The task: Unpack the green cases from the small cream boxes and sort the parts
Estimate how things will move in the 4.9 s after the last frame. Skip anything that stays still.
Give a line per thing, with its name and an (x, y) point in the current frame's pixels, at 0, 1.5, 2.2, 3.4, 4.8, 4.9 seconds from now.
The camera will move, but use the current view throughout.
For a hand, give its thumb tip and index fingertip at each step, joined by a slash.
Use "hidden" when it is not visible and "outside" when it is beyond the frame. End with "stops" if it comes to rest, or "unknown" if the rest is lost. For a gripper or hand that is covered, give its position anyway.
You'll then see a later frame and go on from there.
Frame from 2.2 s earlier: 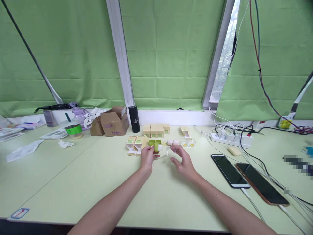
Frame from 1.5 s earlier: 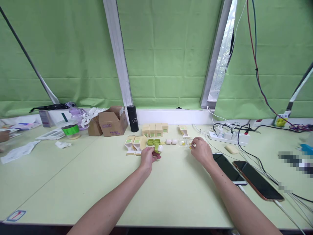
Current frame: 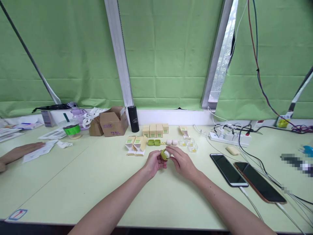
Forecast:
green case shell: (164, 155) (167, 153) (166, 154) (167, 153) (161, 147) (161, 148)
pale pink rounded insert: (167, 154) (171, 152) (170, 154) (171, 153) (181, 144) (180, 143)
left hand: (165, 151)/(165, 154) (168, 152)/(166, 148) (168, 153)/(169, 149) (168, 159)/(170, 148) (163, 149)/(159, 143) (163, 149)/(159, 143)
right hand: (173, 157)/(165, 149) (170, 156)/(171, 149) (171, 158)/(167, 149) (172, 156)/(170, 152) (183, 143)/(181, 141) (182, 142)/(181, 139)

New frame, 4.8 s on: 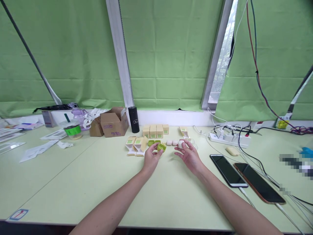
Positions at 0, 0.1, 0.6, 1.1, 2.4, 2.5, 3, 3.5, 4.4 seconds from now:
green case shell: (161, 148) (162, 148) (162, 149) (162, 149) (168, 149) (168, 149) (170, 150) (171, 151) (170, 154)
left hand: (163, 149)/(159, 143) (163, 150)/(160, 144) (163, 150)/(160, 144) (163, 150)/(160, 144) (168, 152)/(166, 150) (169, 153)/(168, 151) (166, 150)/(164, 147) (167, 153)/(167, 148) (167, 153)/(166, 154)
right hand: (183, 143)/(181, 141) (182, 143)/(182, 140) (178, 144)/(176, 134) (180, 149)/(175, 145) (170, 155)/(170, 146) (170, 155)/(170, 146) (169, 155)/(170, 146) (169, 156)/(170, 147) (169, 159)/(167, 150)

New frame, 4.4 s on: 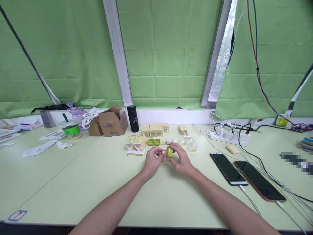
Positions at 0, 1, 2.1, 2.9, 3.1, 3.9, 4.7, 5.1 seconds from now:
green case shell: (170, 153) (168, 150) (168, 152) (168, 151) (168, 152) (158, 143) stops
small yellow piece: hidden hidden hidden hidden hidden (169, 151) (163, 145) (163, 146)
left hand: (166, 153)/(165, 153) (167, 154)/(164, 144) (167, 157)/(169, 149) (167, 156)/(170, 147) (167, 155)/(169, 147) (158, 147)/(155, 139) (155, 145)/(152, 140) (154, 141)/(153, 145)
right hand: (168, 158)/(167, 149) (170, 154)/(168, 143) (172, 152)/(168, 154) (173, 151)/(170, 154) (173, 152)/(169, 155) (172, 151)/(168, 153) (166, 146)/(164, 147) (165, 157)/(164, 158)

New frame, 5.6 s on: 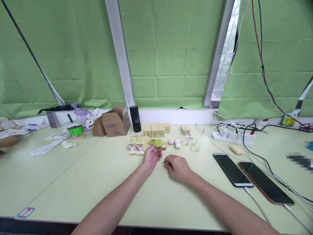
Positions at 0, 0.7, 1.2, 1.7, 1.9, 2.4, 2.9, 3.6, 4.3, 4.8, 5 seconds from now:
small cream box: (168, 128) (168, 128) (168, 128) (168, 128) (168, 128) (168, 128) (168, 128) (167, 130) (169, 150) (169, 155) (170, 155)
left hand: (155, 144)/(159, 147) (161, 150)/(161, 153) (160, 150)/(161, 152) (159, 150)/(160, 151) (159, 151)/(160, 150) (159, 150)/(158, 147) (161, 151)/(162, 152) (166, 156)/(168, 156) (159, 150)/(162, 147) (159, 154)/(165, 148) (160, 154)/(164, 148)
right hand: (168, 165)/(166, 165) (168, 166)/(166, 167) (168, 167)/(166, 167) (168, 167)/(165, 167) (168, 167)/(165, 166) (169, 162)/(165, 161) (172, 132)/(170, 128) (171, 131)/(169, 126) (172, 152)/(171, 142) (175, 160)/(173, 147) (178, 157)/(176, 148)

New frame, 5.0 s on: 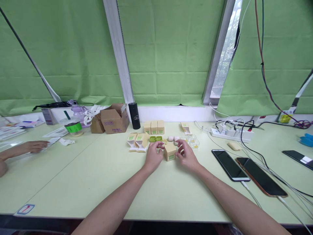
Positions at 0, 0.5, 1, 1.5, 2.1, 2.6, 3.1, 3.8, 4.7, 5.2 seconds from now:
left hand: (159, 150)/(163, 145) (159, 151)/(163, 145) (169, 156)/(166, 145) (171, 153)/(167, 143) (166, 151)/(171, 147) (167, 151)/(173, 147) (169, 153)/(173, 147) (169, 154)/(172, 146) (173, 155)/(174, 146) (172, 157)/(172, 141)
right hand: (177, 153)/(176, 144) (180, 150)/(176, 143) (181, 150)/(177, 142) (178, 148)/(177, 140) (176, 153)/(177, 143) (176, 155)/(175, 144) (176, 156)/(176, 146) (178, 149)/(178, 143) (188, 146)/(180, 142) (181, 152)/(180, 153)

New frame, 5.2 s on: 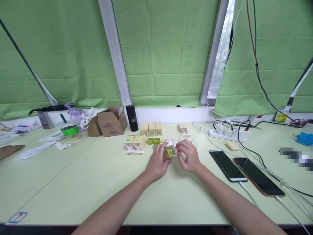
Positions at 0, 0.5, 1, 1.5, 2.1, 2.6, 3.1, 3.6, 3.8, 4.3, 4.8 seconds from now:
small cream box: (169, 151) (167, 152) (169, 153) (167, 149) (167, 149) (159, 144) (157, 143) (156, 142) (156, 142) (160, 145) (164, 147)
green case with pale insert and clear lid: (170, 152) (169, 152) (173, 153) (172, 149) (171, 162) (175, 155) (175, 158) (173, 152) (174, 152) (173, 154) (173, 155)
left hand: (169, 159)/(169, 143) (166, 158)/(167, 144) (165, 158)/(170, 145) (163, 156)/(167, 142) (164, 153)/(170, 144) (154, 151)/(158, 137) (157, 149)/(155, 136) (159, 144)/(152, 136) (158, 143)/(153, 137) (157, 144)/(156, 139) (159, 145)/(159, 138)
right hand: (178, 154)/(177, 155) (176, 157)/(172, 155) (174, 152)/(171, 151) (176, 147)/(175, 149) (171, 155)/(175, 157) (175, 150)/(175, 153) (176, 152)/(174, 154) (175, 146)/(172, 148) (176, 146)/(172, 148) (175, 151)/(171, 152) (171, 148)/(169, 146)

